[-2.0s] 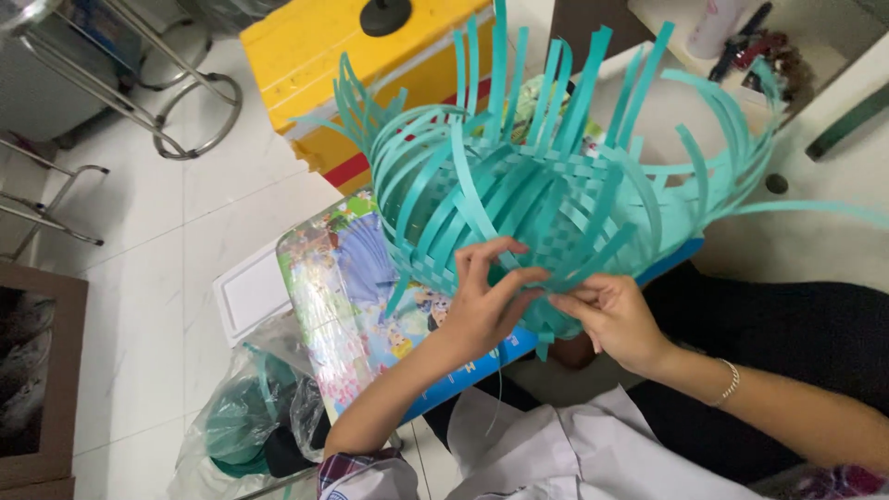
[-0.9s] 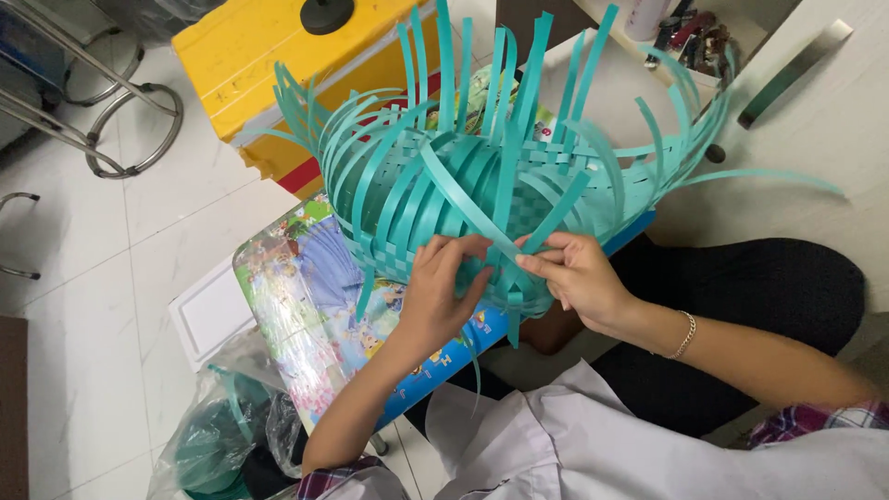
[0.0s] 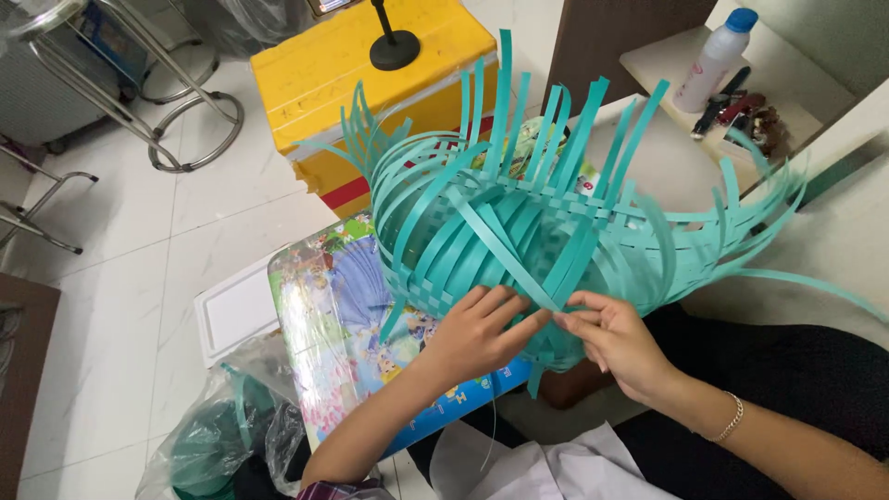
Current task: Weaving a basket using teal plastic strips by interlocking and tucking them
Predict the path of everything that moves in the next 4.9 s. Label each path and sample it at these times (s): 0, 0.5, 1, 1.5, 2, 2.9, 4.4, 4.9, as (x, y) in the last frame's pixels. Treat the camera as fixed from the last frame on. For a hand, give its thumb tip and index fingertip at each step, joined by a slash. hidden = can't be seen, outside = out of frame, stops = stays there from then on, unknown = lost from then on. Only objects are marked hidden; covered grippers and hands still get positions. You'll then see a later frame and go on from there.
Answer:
teal woven plastic basket: (511, 253) (514, 244) (525, 244) (533, 245) (551, 252) (553, 247) (550, 255) (552, 256)
left hand: (534, 318)/(545, 313) (574, 385)/(568, 368) (542, 371)/(560, 314) (552, 357)/(558, 285) (565, 325)/(578, 255) (560, 466)/(628, 435) (603, 392)/(630, 405) (597, 371)/(630, 370)
right hand: (562, 317)/(565, 310) (556, 287)/(554, 283) (564, 294)/(567, 296) (568, 305)/(577, 307) (586, 299)/(594, 282) (593, 304)/(587, 295) (626, 399)/(612, 384) (617, 356)/(610, 358)

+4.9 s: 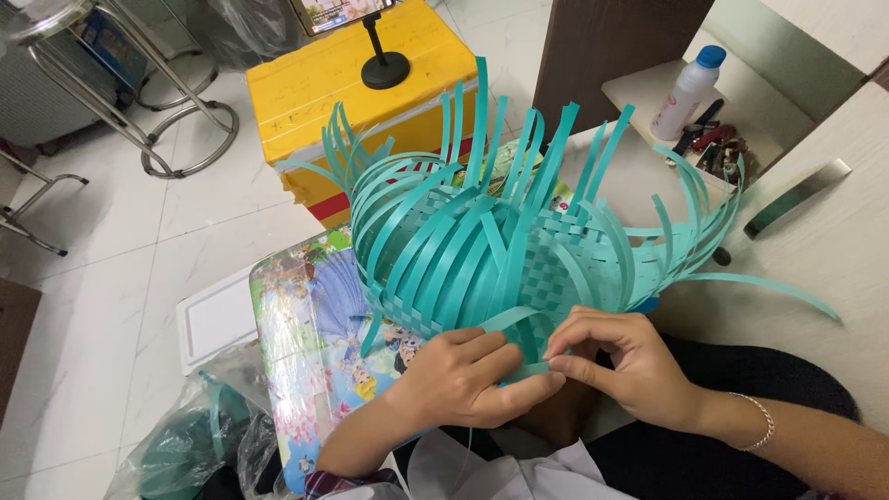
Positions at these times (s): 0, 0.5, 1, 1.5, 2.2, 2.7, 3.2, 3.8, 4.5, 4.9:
left hand: (533, 374)/(561, 373) (535, 375)/(560, 363) (538, 375)/(563, 361) (535, 372)/(568, 360) (536, 374)/(564, 358) (538, 375)/(567, 361) (540, 375)/(573, 364) (537, 374)/(576, 364) (539, 373)/(580, 366) (555, 388)/(578, 363)
right hand: (552, 361)/(548, 363) (557, 373)/(548, 351) (561, 367)/(548, 353) (561, 368)/(550, 354) (564, 372)/(560, 353) (564, 366)/(561, 354) (570, 368)/(564, 351) (573, 371)/(571, 364) (563, 365)/(558, 362) (565, 373)/(570, 379)

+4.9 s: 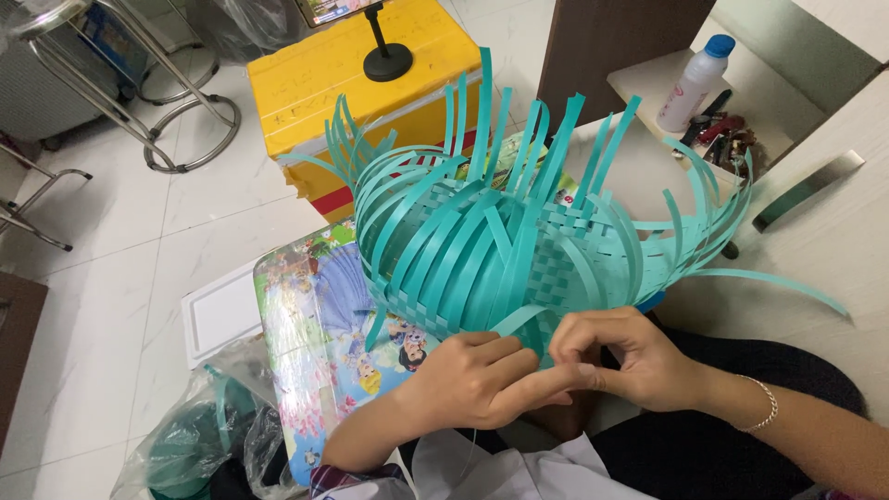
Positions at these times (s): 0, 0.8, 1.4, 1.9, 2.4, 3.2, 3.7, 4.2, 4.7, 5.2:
left hand: (560, 387)/(583, 362) (560, 379)/(585, 358) (567, 384)/(575, 355) (533, 369)/(517, 295) (522, 343)/(514, 332) (495, 312)/(497, 293) (530, 295)/(527, 288) (537, 335)/(539, 314) (522, 317)/(530, 295) (525, 309)/(533, 287)
right hand: (570, 372)/(575, 378) (573, 384)/(548, 370) (565, 376)/(549, 364) (561, 345)/(555, 330) (578, 304)/(577, 307) (572, 276)/(583, 251) (545, 311)/(537, 311) (539, 336)/(543, 338) (550, 304)/(543, 281) (546, 307)/(547, 292)

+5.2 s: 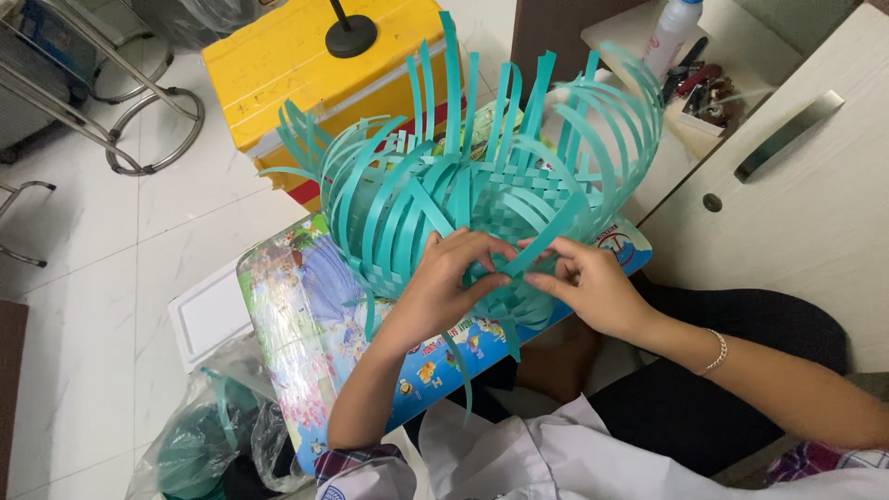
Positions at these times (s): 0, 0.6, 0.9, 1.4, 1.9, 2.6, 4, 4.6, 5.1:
left hand: (511, 283)/(517, 259) (494, 252)/(496, 223) (516, 272)/(498, 219) (528, 273)/(504, 228) (525, 262)/(502, 233) (495, 268)/(489, 263) (519, 243)/(491, 249) (518, 259)/(516, 244) (521, 262)/(519, 242)
right hand: (534, 277)/(533, 262) (538, 257)/(537, 254) (537, 260)/(534, 247) (533, 265)/(531, 267) (538, 272)/(533, 273) (546, 262)/(557, 266) (543, 259)/(538, 255) (548, 263)/(552, 263) (546, 267)/(546, 261)

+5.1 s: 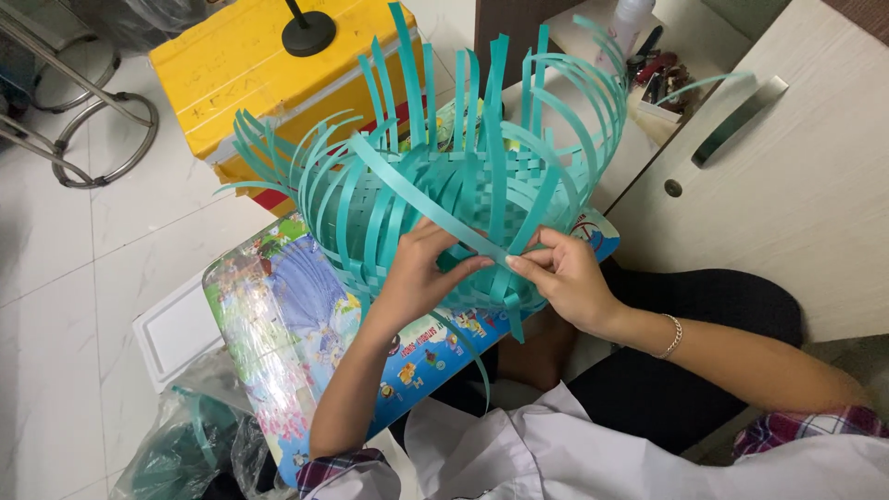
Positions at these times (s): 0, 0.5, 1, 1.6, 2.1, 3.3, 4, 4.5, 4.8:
teal woven plastic basket: (447, 218) (446, 219) (447, 219) (448, 221) (449, 220) (438, 222) (421, 218) (446, 218) (448, 216)
left hand: (490, 261)/(486, 241) (490, 237)/(486, 250) (486, 242)/(497, 223) (484, 237)/(503, 230) (475, 228)/(366, 187) (490, 271)/(479, 267) (461, 243)/(446, 243) (504, 256)/(493, 256) (514, 258)/(497, 255)
right hand: (516, 262)/(517, 256) (518, 265)/(518, 261) (518, 265)/(510, 249) (514, 261)/(516, 260) (514, 258)/(522, 267) (550, 203)/(537, 188) (532, 218)/(533, 210) (531, 211)/(536, 215) (531, 211)/(542, 212)

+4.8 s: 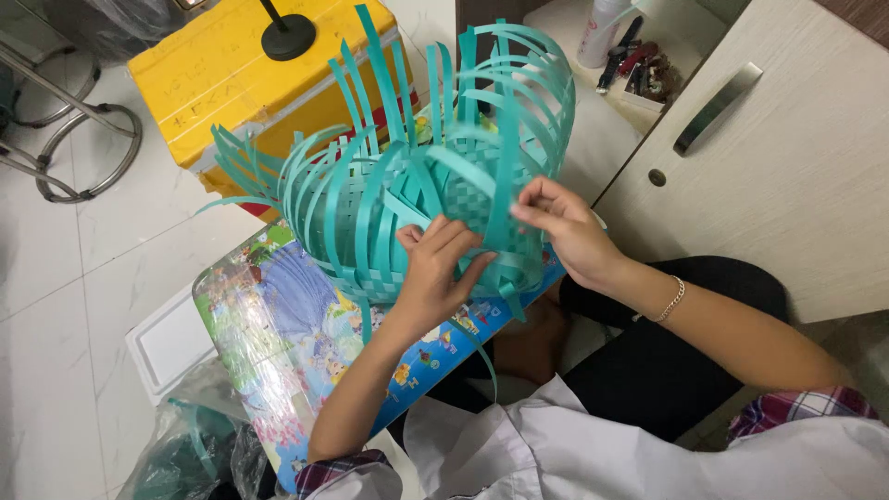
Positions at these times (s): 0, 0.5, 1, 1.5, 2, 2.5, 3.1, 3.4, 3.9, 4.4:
left hand: (496, 255)/(479, 253) (495, 254)/(480, 252) (495, 260)/(481, 259) (504, 265)/(491, 256) (499, 265)/(483, 256) (490, 259)/(472, 253) (487, 254)/(477, 245) (476, 254)/(462, 250) (476, 254)/(456, 247) (460, 227)/(420, 185)
right hand: (513, 207)/(523, 207) (495, 241)/(497, 227) (493, 252)/(492, 233) (496, 241)/(495, 229) (506, 234)/(501, 227) (507, 239)/(501, 234) (509, 237)/(497, 240) (512, 226)/(498, 225) (491, 254)/(486, 225) (491, 265)/(489, 232)

